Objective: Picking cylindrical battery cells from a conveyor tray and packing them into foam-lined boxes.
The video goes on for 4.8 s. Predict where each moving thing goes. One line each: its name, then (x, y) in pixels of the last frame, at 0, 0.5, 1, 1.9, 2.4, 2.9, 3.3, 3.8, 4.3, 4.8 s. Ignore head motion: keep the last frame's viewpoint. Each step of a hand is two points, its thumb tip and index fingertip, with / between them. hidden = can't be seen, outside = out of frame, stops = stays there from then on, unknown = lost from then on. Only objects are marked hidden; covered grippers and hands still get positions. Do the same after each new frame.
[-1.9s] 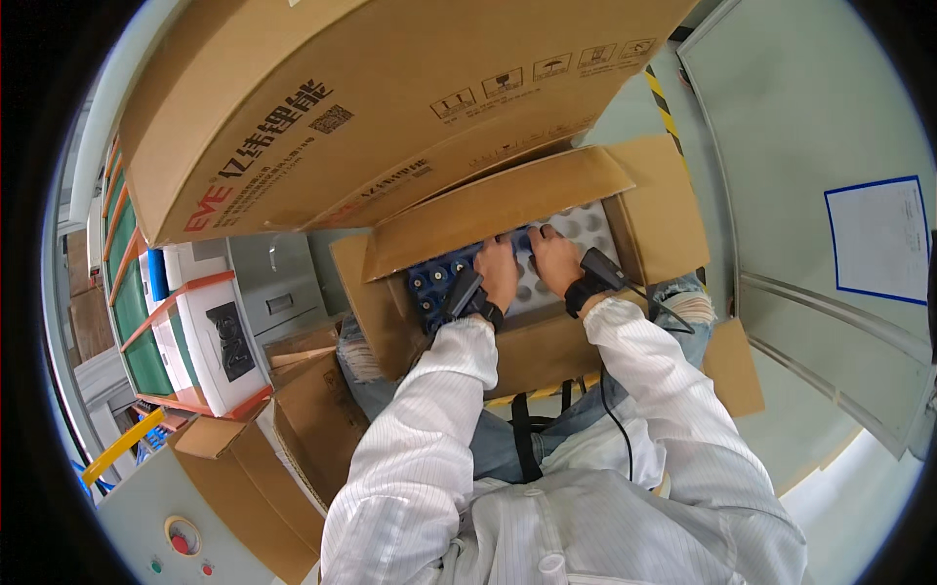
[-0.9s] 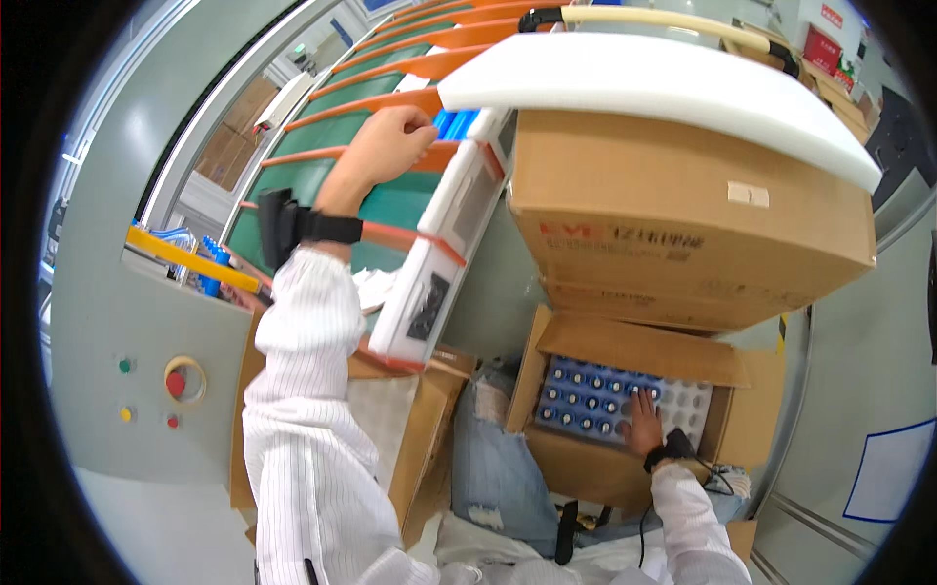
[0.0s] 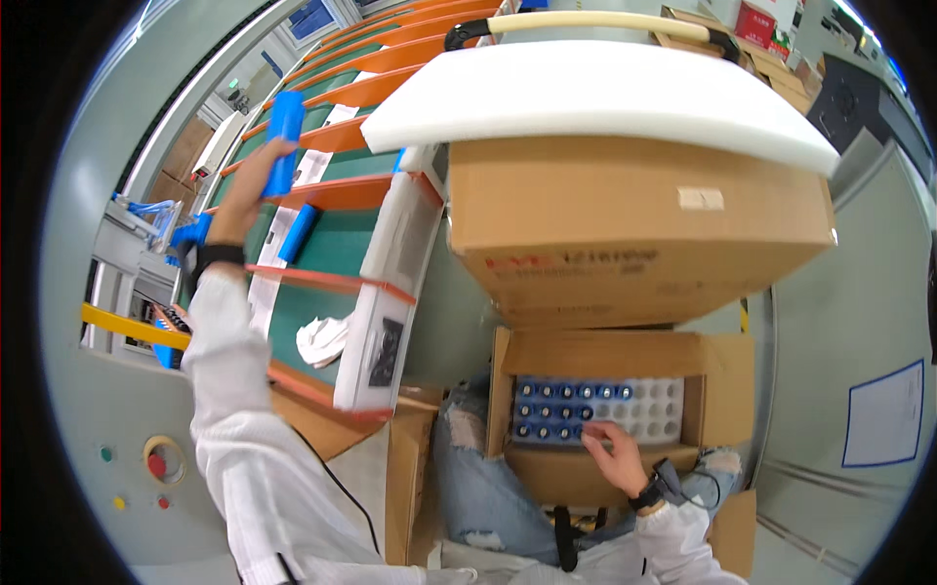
blue cylindrical battery cell: (278, 143) (597, 518) (594, 412) (599, 400) hidden hidden hidden hidden hidden hidden
blue cylindrical battery cell: (291, 132) (641, 481) (624, 421) (623, 407) (608, 404) (617, 407) stops
blue cylindrical battery cell: hidden hidden hidden hidden hidden (357, 168) (332, 165) (336, 125) (583, 509) (582, 427)
blue cylindrical battery cell: hidden hidden hidden hidden hidden (374, 164) (350, 165) (348, 115) (605, 503) (617, 428)
left hand: (281, 149)/(287, 154) (590, 538)/(592, 514) (586, 431)/(577, 419) (599, 410)/(598, 404) (591, 427)/(585, 397) (354, 205)/(346, 208) (345, 179)/(338, 166) (347, 127)/(355, 128) (594, 517)/(590, 501) (579, 443)/(565, 431)
right hand: (587, 440)/(588, 426) (650, 480)/(618, 461) (621, 434)/(631, 420) (629, 406)/(633, 404) (604, 422)/(612, 392) (605, 431)/(610, 409) (596, 454)/(598, 436) (597, 442)/(600, 431) (618, 474)/(585, 462) (622, 443)/(626, 428)

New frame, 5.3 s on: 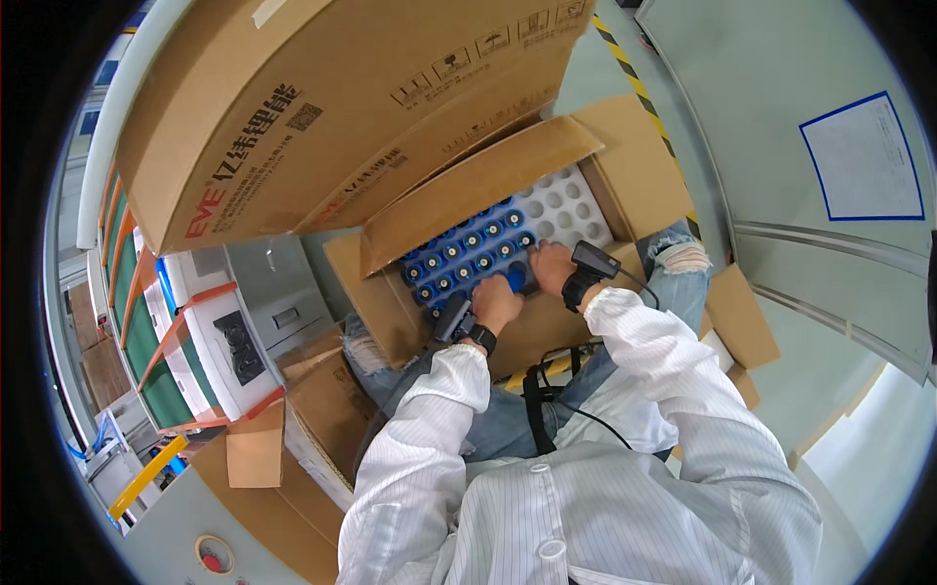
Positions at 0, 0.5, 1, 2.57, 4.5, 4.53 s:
blue cylindrical battery cell: hidden hidden (124, 230) (360, 403) hidden hidden
blue cylindrical battery cell: hidden hidden (129, 214) (397, 383) hidden hidden
left hand: (517, 298)/(500, 288) (514, 280)/(504, 263) (455, 301)/(445, 290) (379, 405)/(387, 348) (449, 332)/(444, 321) (402, 343)/(402, 332)
right hand: (540, 269)/(541, 255) (549, 280)/(551, 262) (518, 300)/(519, 271) (452, 369)/(420, 329) (538, 205)/(528, 174) (537, 206)/(531, 178)

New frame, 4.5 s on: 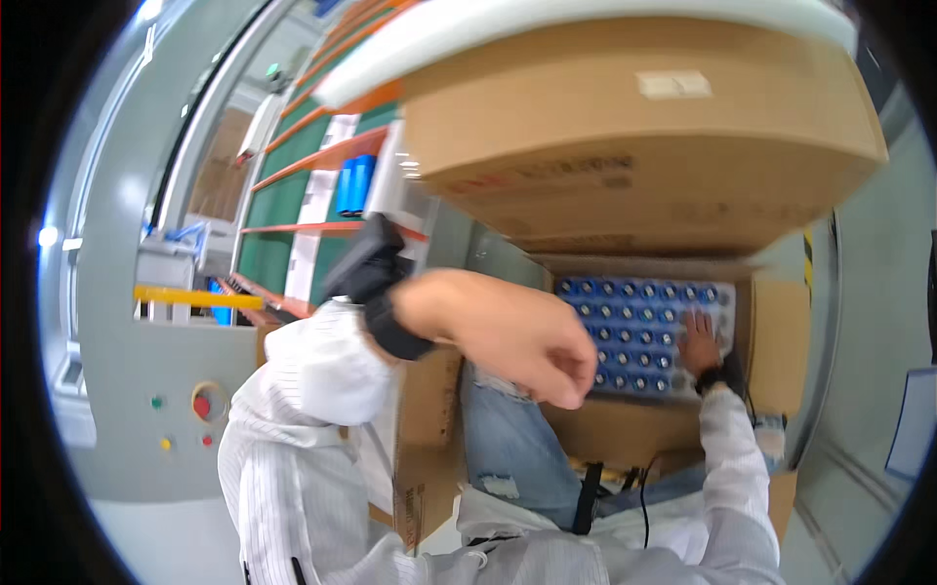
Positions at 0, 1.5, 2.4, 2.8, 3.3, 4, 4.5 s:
blue cylindrical battery cell: hidden (525, 421) (676, 320) (672, 311) hidden hidden hidden
blue cylindrical battery cell: hidden (586, 430) (719, 311) (705, 317) (701, 320) stops
blue cylindrical battery cell: (346, 187) (346, 187) (346, 187) (346, 187) (346, 187) (356, 175) (218, 367)
blue cylindrical battery cell: (362, 184) (362, 184) (362, 184) (362, 184) (362, 184) (376, 174) (201, 348)
left hand: (571, 397)/(566, 385) (492, 467)/(530, 420) (669, 337)/(664, 318) (673, 317)/(672, 311) (644, 398)/(634, 379) (391, 188)/(371, 184) (219, 399)/(224, 348)
right hand: (681, 336)/(690, 310) (580, 443)/(564, 399) (707, 334)/(723, 326) (709, 332)/(714, 323) (690, 344)/(704, 306) (689, 394)/(701, 372) (677, 391)/(684, 372)

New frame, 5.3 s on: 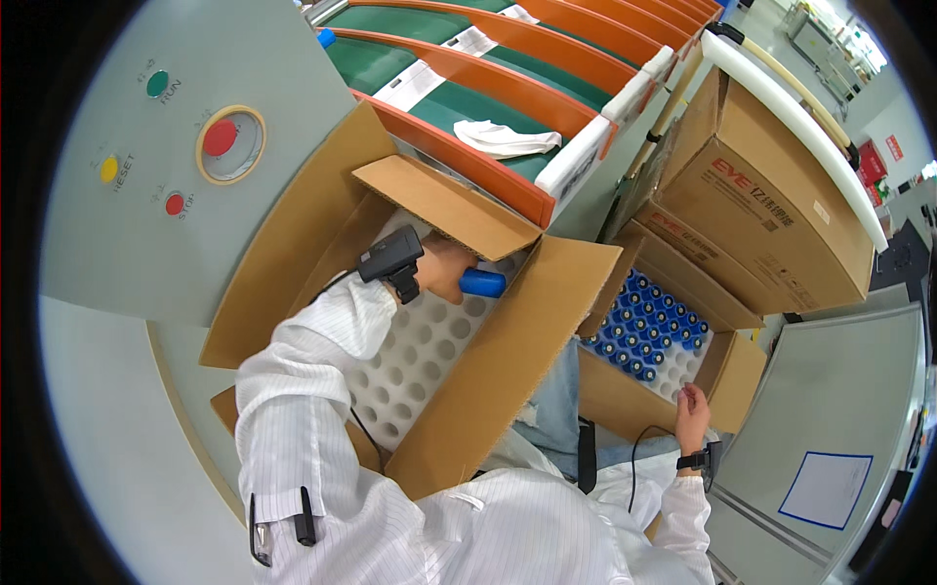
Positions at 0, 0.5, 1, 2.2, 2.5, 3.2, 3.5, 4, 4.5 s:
blue cylindrical battery cell: (483, 284) (488, 295) (484, 295) (493, 274) (495, 269) (489, 276) (489, 276) (489, 276) hidden
short cardboard box flap: (447, 206) (470, 179) (452, 199) stops
left hand: (458, 299)/(467, 277) (484, 270)/(493, 259) (501, 239)/(513, 228) (489, 279)/(510, 255) (500, 280)/(496, 242) (487, 295)/(496, 256) (511, 281)/(505, 270) (618, 65)/(607, 57) (607, 57)/(598, 52)
right hand: (682, 394)/(686, 386) (673, 399)/(676, 393) (667, 398)/(671, 390) (650, 397)/(652, 389) (645, 400)/(647, 394) (632, 401)/(635, 397) (637, 402)/(639, 398) (636, 418)/(639, 416) (635, 415)/(636, 413)

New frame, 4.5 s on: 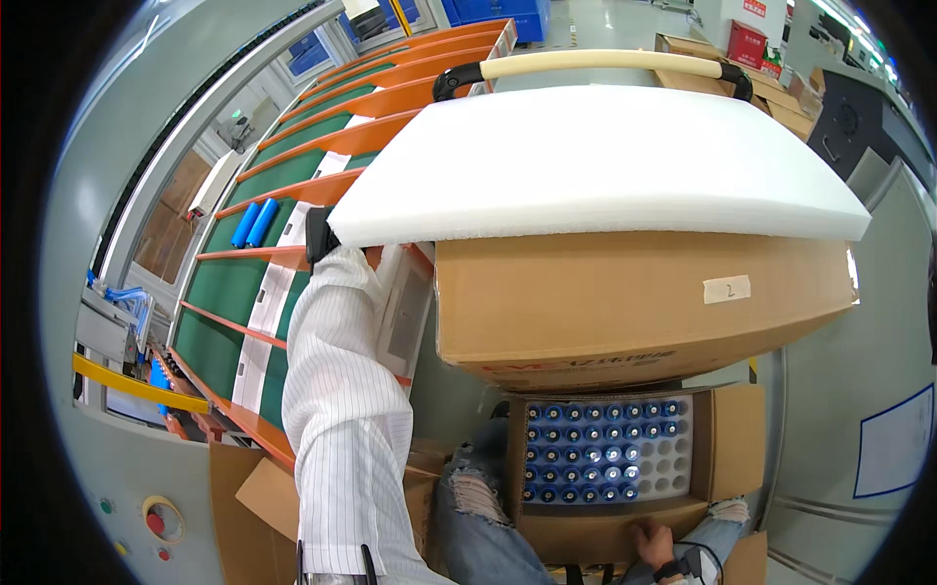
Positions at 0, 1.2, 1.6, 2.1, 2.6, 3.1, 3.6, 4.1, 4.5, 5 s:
blue cylindrical battery cell: hidden (642, 483) (639, 449) (643, 449) (636, 446) (640, 450) (640, 451) (657, 454) (657, 454) hidden
blue cylindrical battery cell: hidden (669, 480) (663, 452) (686, 413) (684, 406) (696, 411) stops
blue cylindrical battery cell: hidden hidden hidden hidden hidden hidden hidden hidden (386, 225) (332, 274)
blue cylindrical battery cell: hidden hidden hidden hidden hidden hidden hidden (395, 239) (395, 239) (349, 296)
left hand: (391, 209)/(385, 207) (645, 494)/(635, 494) (635, 467)/(621, 457) (632, 461)/(633, 445) (638, 448)/(640, 439) (642, 461)/(645, 442) (632, 465)/(640, 442) (635, 559)/(612, 542) (384, 238)/(375, 232) (397, 213)/(389, 216)
right hand: (634, 530)/(636, 524) (664, 497)/(682, 475) (659, 469)/(669, 458) (690, 423)/(696, 409) (688, 416)/(690, 406) (691, 469)/(698, 458) (691, 473)/(697, 463) (659, 477)/(664, 467) (649, 502)/(653, 494) (638, 499)/(642, 492)

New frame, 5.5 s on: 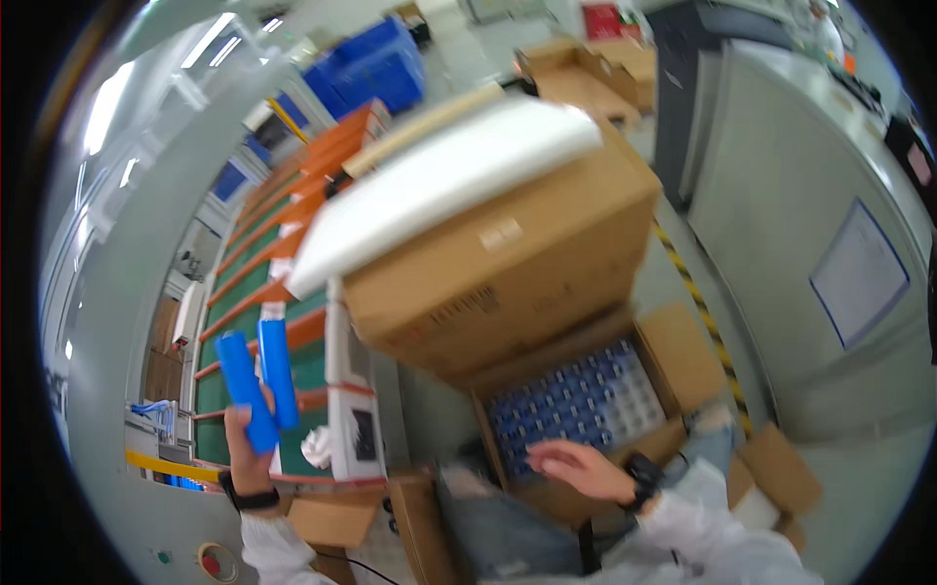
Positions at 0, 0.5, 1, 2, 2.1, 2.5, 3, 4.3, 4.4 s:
blue cylindrical battery cell: (246, 392) (587, 436) (608, 393) hidden hidden hidden hidden hidden hidden
blue cylindrical battery cell: (278, 373) (634, 437) (616, 375) hidden hidden hidden hidden hidden hidden
left hand: (251, 404)/(274, 390) (590, 462)/(586, 457) (628, 411)/(617, 402) (621, 404)/(615, 385) (618, 407)/(612, 389) (549, 413)/(536, 382) (348, 386)/(340, 379) (331, 336)/(335, 335) (300, 360)/(304, 354)
right hand: (549, 466)/(534, 450) (633, 432)/(625, 433) (640, 380)/(657, 368) (638, 388)/(642, 375) (640, 399)/(643, 387) (678, 429)/(686, 407) (669, 445)/(684, 422) (691, 428)/(699, 413) (691, 427)/(698, 413)

